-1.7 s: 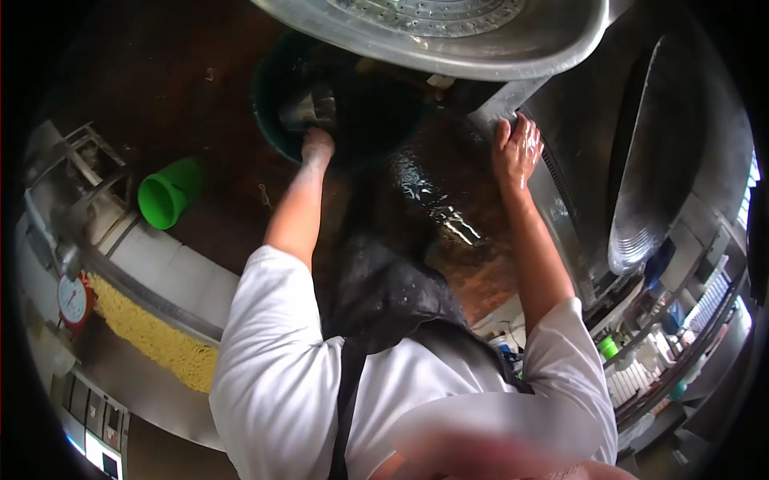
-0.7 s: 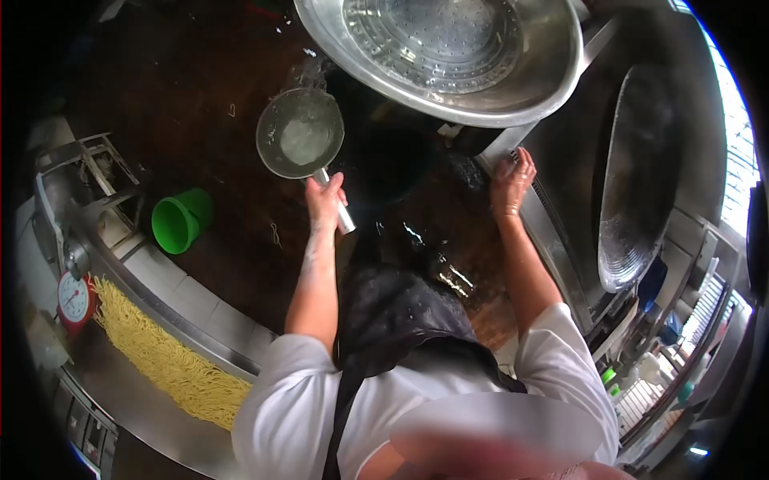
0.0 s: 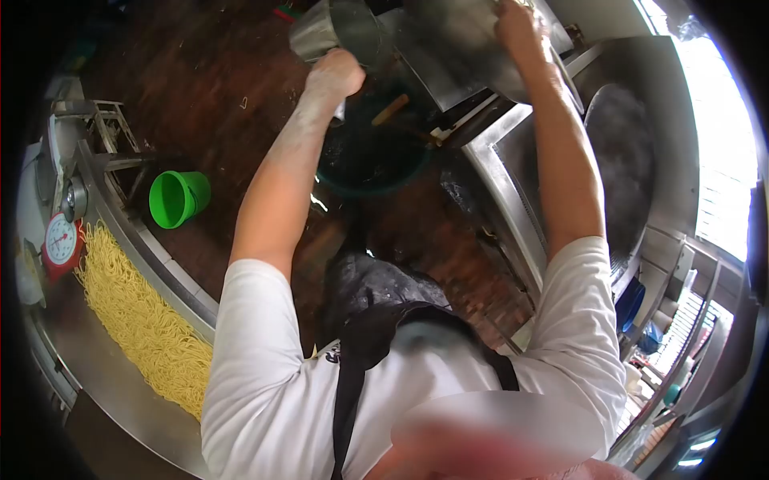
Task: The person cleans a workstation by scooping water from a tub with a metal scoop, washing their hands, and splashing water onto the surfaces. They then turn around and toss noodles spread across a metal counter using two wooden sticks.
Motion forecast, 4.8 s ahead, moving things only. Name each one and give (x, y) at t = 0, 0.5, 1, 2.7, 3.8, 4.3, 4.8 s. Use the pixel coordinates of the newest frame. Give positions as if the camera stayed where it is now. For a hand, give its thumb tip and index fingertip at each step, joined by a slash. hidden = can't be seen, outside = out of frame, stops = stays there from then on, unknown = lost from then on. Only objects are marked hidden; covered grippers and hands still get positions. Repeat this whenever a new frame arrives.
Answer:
metal scoop with handle: (336, 34) (346, 35) (427, 9) (337, 129) outside outside (450, 41)
large perforated steel basin: (481, 42) (471, 39) (455, 43) stops
left hand: (350, 73)/(345, 69) (348, 85)/(342, 82) (404, 67)/(397, 58) (357, 152)/(353, 152) outside outside unknown
right hand: (498, 17)/(496, 12) (437, 66)/(436, 58) (411, 56)/(414, 53) (497, 168)/(505, 164) (507, 174)/(514, 171) (507, 174)/(514, 172) unknown

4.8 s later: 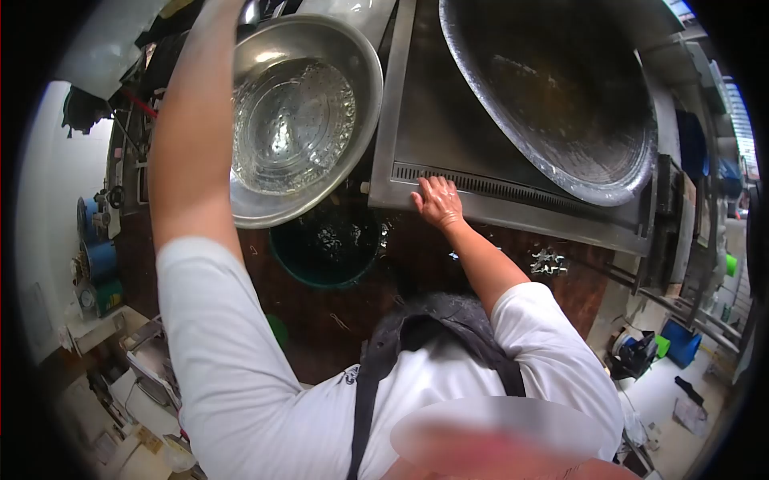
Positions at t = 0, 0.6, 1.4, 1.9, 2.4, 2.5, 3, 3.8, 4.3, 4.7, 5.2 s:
metal scoop with handle: (245, 174) (283, 256) (324, 235) (266, 272) (213, 168) (241, 82) (156, 140) (282, 221) (318, 242) (293, 273) (451, 262)

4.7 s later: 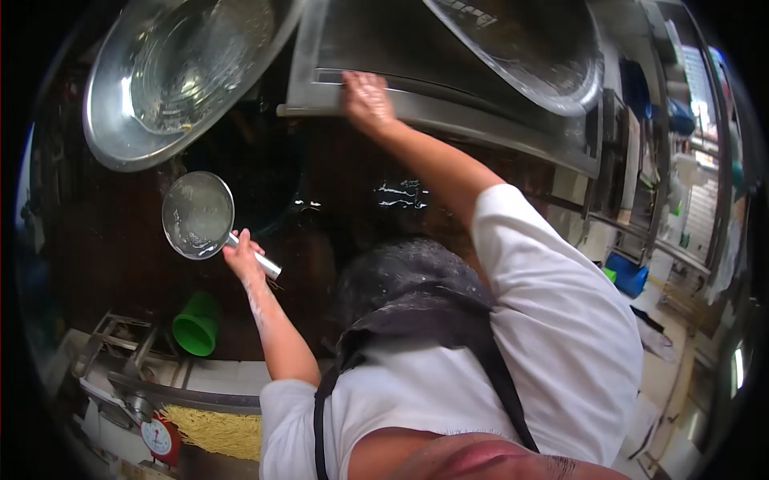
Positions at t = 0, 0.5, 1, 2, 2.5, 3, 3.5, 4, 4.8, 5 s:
metal scoop with handle: (199, 216) (400, 140) (459, 45) (348, 102) hidden hidden hidden hidden hidden hidden
light brown wooden stick: hidden hidden hidden (363, 441) (360, 415) (327, 479) (313, 478) outside (190, 464) (204, 473)
dark brown wooden stick: hidden hidden hidden hidden (418, 443) (418, 443) (419, 431) outside (244, 467) outside
pile of yellow noodles: (216, 432) (216, 432) (216, 432) (216, 432) (216, 432) (216, 432) (216, 432) (216, 432) (216, 432) (251, 467)
left hand: (245, 229)/(236, 230) (398, 208)/(378, 202) (451, 89)/(434, 82) (289, 407)/(288, 407) (364, 416)/(383, 409) (321, 463)/(316, 456) (415, 417)/(430, 408) (457, 474)/(468, 473) (247, 442)/(259, 444) (242, 460)/(251, 459)
right hand: (340, 94)/(344, 77) (389, 118)/(383, 90) (535, 141)/(546, 133) (230, 221)/(224, 207) (163, 265)/(163, 267) (311, 467)/(316, 456) (273, 463)/(268, 460) (207, 477)/(203, 472) (181, 442)/(184, 442) (196, 451)/(197, 449)

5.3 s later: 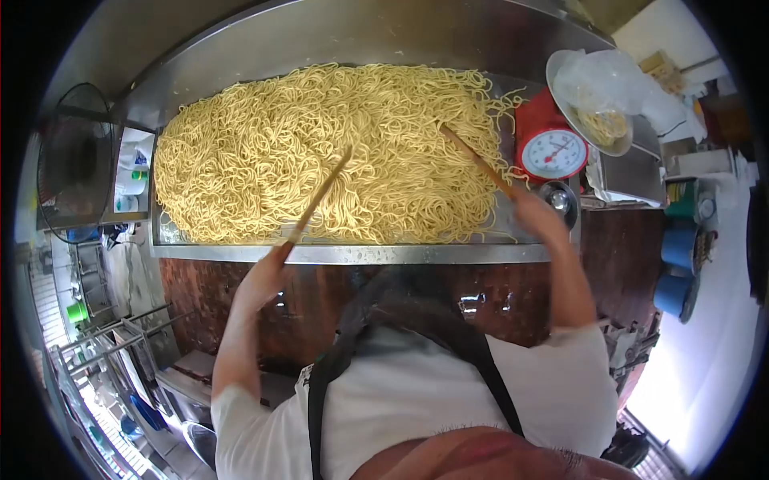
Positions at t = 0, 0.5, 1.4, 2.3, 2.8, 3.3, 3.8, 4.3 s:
light brown wooden stick: (481, 163) (401, 155) (416, 175) (402, 205) (488, 268) (393, 218) (484, 267) (408, 221)
dark brown wooden stick: (315, 204) (355, 156) (373, 173) (342, 202) (272, 257) (324, 240) (286, 251) (354, 216)
pile of yellow noodles: (330, 154) (318, 163) (317, 166) (311, 171) (308, 179) (307, 178) (311, 174) (301, 180)
left hand: (291, 268)/(289, 243) (367, 185)/(360, 170) (383, 187)/(378, 171) (355, 216)/(350, 195) (227, 312)/(237, 293) (338, 249)/(335, 232) (262, 296)/(267, 278) (359, 239)/(356, 217)
right hand: (515, 207)/(514, 196) (402, 184)/(408, 181) (417, 200)/(424, 195) (405, 217)/(409, 211) (528, 333)/(529, 315) (405, 244)/(413, 236) (509, 328)/(510, 308) (414, 241)/(423, 233)

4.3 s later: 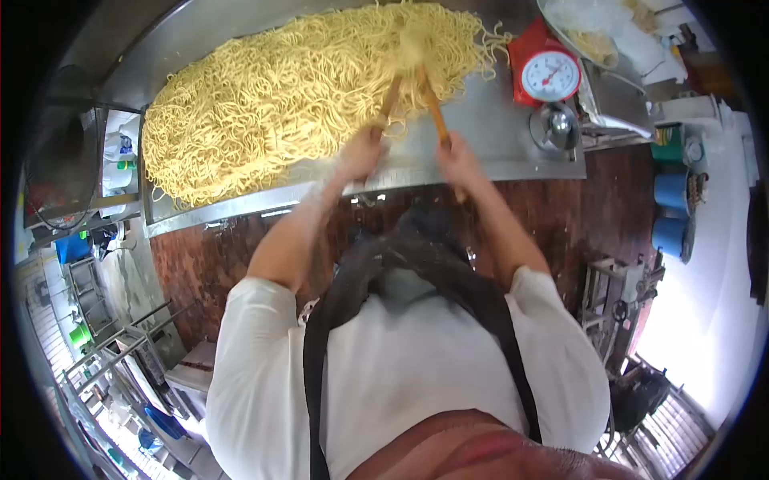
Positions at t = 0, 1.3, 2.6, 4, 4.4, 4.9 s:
light brown wooden stick: (436, 118) (396, 59) (297, 82) (282, 98) (403, 167) (323, 168)
dark brown wooden stick: (387, 108) (245, 147) (226, 126) (231, 122) (193, 203) (244, 171)
pile of yellow noodles: (318, 96) (287, 89) (248, 103) (255, 106) (261, 105) (268, 105)
left hand: (384, 147)/(377, 129) (233, 208)/(231, 187) (227, 147)/(229, 131) (238, 133)/(240, 115) (172, 273)/(174, 252) (252, 188)/(244, 168)
right hand: (439, 146)/(446, 140) (434, 80)/(432, 75) (308, 109)/(313, 100) (278, 132)/(289, 126) (452, 221)/(452, 210) (327, 190)/(332, 186)

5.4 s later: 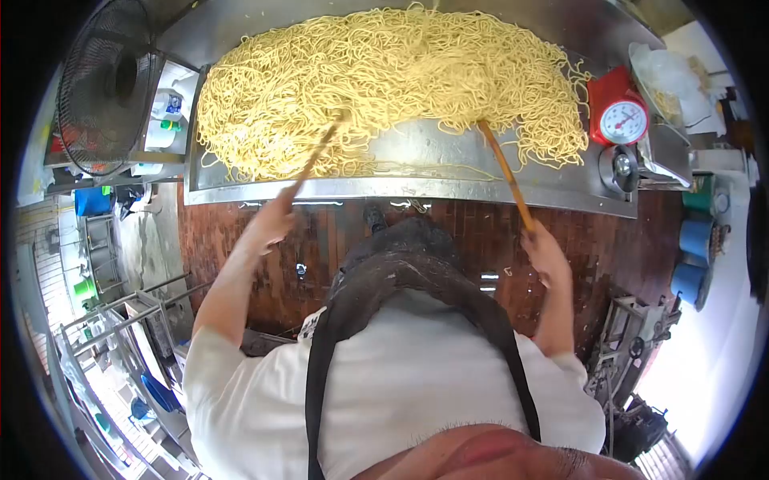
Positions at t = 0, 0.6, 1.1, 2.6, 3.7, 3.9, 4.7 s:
light brown wooden stick: (507, 176) (616, 192) (378, 79) (321, 114) (303, 121) (387, 96) (285, 178)
dark brown wooden stick: (312, 162) (250, 125) (258, 123) (284, 126) (260, 128) (217, 168) (232, 174)
pile of yellow noodles: (390, 84) (390, 84) (333, 88) (334, 95) (330, 106) (320, 111) (285, 111)
left hand: (295, 215)/(299, 182) (218, 177)/(229, 147) (236, 161)/(244, 142) (291, 139)/(289, 115) (269, 144)/(267, 130) (218, 210)/(217, 189) (236, 198)/(235, 172)
right hand: (520, 236)/(520, 228) (629, 282)/(644, 260) (378, 90)/(382, 82) (313, 130)/(323, 117) (296, 136)/(308, 124) (387, 122)/(399, 110) (281, 193)/(290, 184)

